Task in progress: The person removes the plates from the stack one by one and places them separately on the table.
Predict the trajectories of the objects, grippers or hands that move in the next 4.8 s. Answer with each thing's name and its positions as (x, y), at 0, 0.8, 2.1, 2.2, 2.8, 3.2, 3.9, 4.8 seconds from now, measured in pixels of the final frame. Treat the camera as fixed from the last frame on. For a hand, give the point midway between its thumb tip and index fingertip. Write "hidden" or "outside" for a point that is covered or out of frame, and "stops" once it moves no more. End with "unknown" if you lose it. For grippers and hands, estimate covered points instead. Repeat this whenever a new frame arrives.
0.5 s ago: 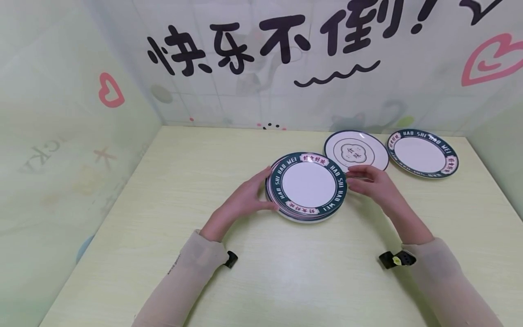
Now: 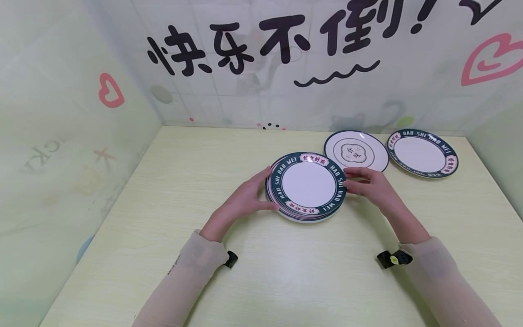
white plate with green lettered rim: (308, 184) (308, 184) (309, 184) (310, 184) (315, 184) (320, 182) (329, 178) (350, 173)
right hand: (336, 175) (335, 177) (334, 177) (335, 177) (341, 173) (346, 172) (357, 170) (380, 169)

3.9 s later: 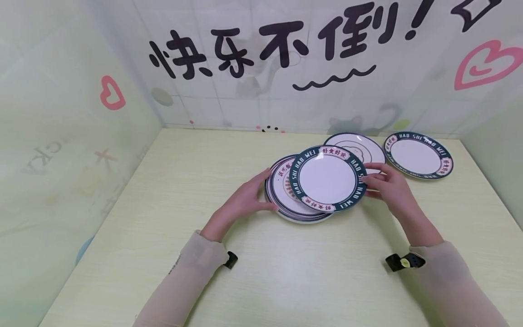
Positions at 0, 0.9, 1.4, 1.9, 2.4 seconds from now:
white plate with green lettered rim: (328, 179) (348, 174) (367, 174) (388, 174) (408, 176)
right hand: (355, 171) (377, 171) (397, 173) (418, 176) (438, 181)

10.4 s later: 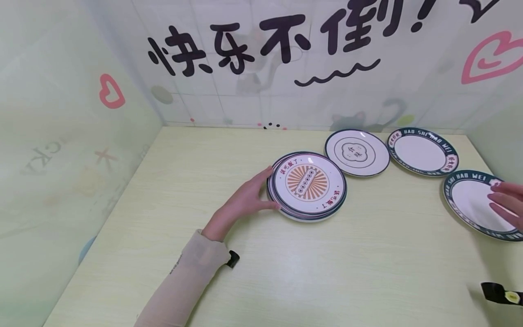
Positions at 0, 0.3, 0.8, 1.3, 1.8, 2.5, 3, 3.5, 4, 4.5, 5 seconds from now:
right hand: (489, 188) (470, 182) (436, 176) (408, 173) (382, 173) (354, 175) (344, 176) (337, 177) (334, 178) stops

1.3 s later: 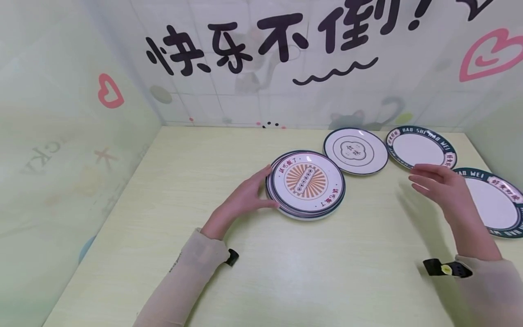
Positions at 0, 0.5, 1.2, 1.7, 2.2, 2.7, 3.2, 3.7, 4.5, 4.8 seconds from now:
right hand: (406, 171) (380, 171) (353, 174) (342, 175) (336, 176) (332, 177) (331, 177) (332, 177) (335, 176) (338, 177)

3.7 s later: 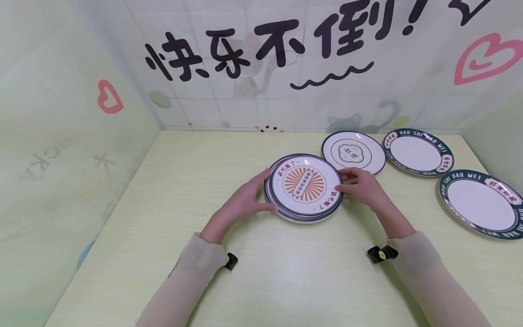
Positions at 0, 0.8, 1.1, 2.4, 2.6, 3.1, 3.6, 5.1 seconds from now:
white plate with orange sunburst: (305, 183) (308, 184) (313, 185) (324, 185) (328, 183) (341, 181) (355, 181) hidden
right hand: (330, 180) (333, 179) (336, 180) (349, 176) (354, 175) (368, 175) (381, 175) unknown

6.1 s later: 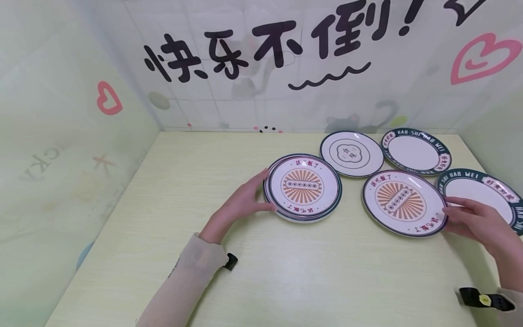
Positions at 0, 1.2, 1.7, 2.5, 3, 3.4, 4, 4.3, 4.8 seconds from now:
right hand: (429, 204) (435, 195) (429, 186) (410, 177) (395, 173) (377, 171) (343, 174) (328, 182) (324, 188)

